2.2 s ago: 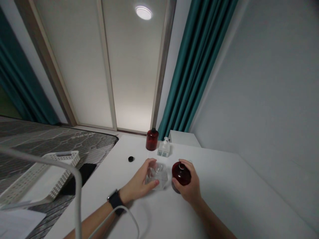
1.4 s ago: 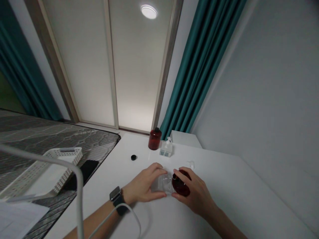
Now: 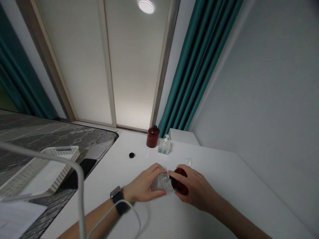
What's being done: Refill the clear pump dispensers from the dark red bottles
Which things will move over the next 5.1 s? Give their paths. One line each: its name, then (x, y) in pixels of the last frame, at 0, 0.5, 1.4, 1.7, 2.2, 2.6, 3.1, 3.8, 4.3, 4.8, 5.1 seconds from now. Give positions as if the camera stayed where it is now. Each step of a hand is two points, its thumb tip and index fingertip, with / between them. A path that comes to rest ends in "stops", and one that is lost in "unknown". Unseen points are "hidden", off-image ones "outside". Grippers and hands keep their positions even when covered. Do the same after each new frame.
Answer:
left hand: (165, 194)/(169, 176) (165, 194)/(168, 175) (166, 194)/(169, 176) (166, 193)/(168, 174) (166, 192)/(167, 173) (165, 192)/(167, 173) stops
right hand: (181, 190)/(169, 174) (181, 190)/(169, 172) (182, 188)/(168, 173) (183, 186)/(168, 172) (181, 184)/(168, 171) (180, 182)/(167, 170) stops

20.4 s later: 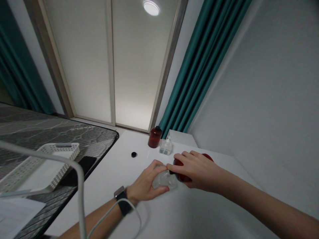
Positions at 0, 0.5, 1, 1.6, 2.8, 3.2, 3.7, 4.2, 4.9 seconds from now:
dark red bottle: (188, 169) (188, 169) (188, 168) (188, 168) (182, 165) (181, 169) (182, 169) (177, 161) (174, 155)
clear square dispenser bottle: (164, 179) (164, 179) (164, 179) (164, 179) (160, 171) stops
left hand: (168, 189)/(170, 168) (167, 188)/(170, 168) (167, 188)/(170, 168) (167, 188)/(170, 168) (162, 178)/(160, 158) (161, 174)/(159, 158) (160, 176)/(159, 160) (159, 176)/(161, 158) (135, 151)/(135, 147)
right hand: (182, 178)/(168, 168) (182, 178)/(168, 168) (182, 177)/(168, 168) (182, 177)/(168, 167) (178, 173)/(173, 154) (177, 170)/(182, 151) (177, 170)/(184, 153) (173, 163)/(179, 148) (170, 160)/(182, 143)

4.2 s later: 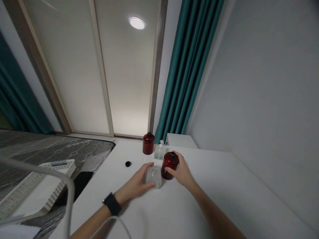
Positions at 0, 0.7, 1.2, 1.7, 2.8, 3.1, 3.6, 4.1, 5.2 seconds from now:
dark red bottle: (170, 165) (168, 160) stops
clear square dispenser bottle: (154, 177) (153, 177) (153, 177) (153, 177) (153, 177) (153, 177) (154, 177) (153, 176) (160, 182)
black bottle cap: (128, 164) (128, 164) (128, 163) (136, 162) (171, 146) stops
white pump head with tube: hidden hidden hidden hidden hidden hidden (188, 164) (186, 164) (172, 164)
left hand: (153, 184)/(154, 164) (129, 160)/(129, 156) (129, 166)/(130, 164) (137, 164)/(137, 161) (171, 150)/(171, 148) (164, 149)/(165, 144) (151, 176)/(154, 164) (151, 185)/(154, 168) (158, 192)/(161, 173)
right hand: (168, 167)/(173, 152) (165, 165)/(175, 147) (165, 168)/(176, 149) (169, 164)/(175, 149) (171, 163)/(174, 150) (183, 156)/(184, 148) (184, 161)/(185, 160) (183, 164)/(183, 163) (173, 165)/(172, 159)

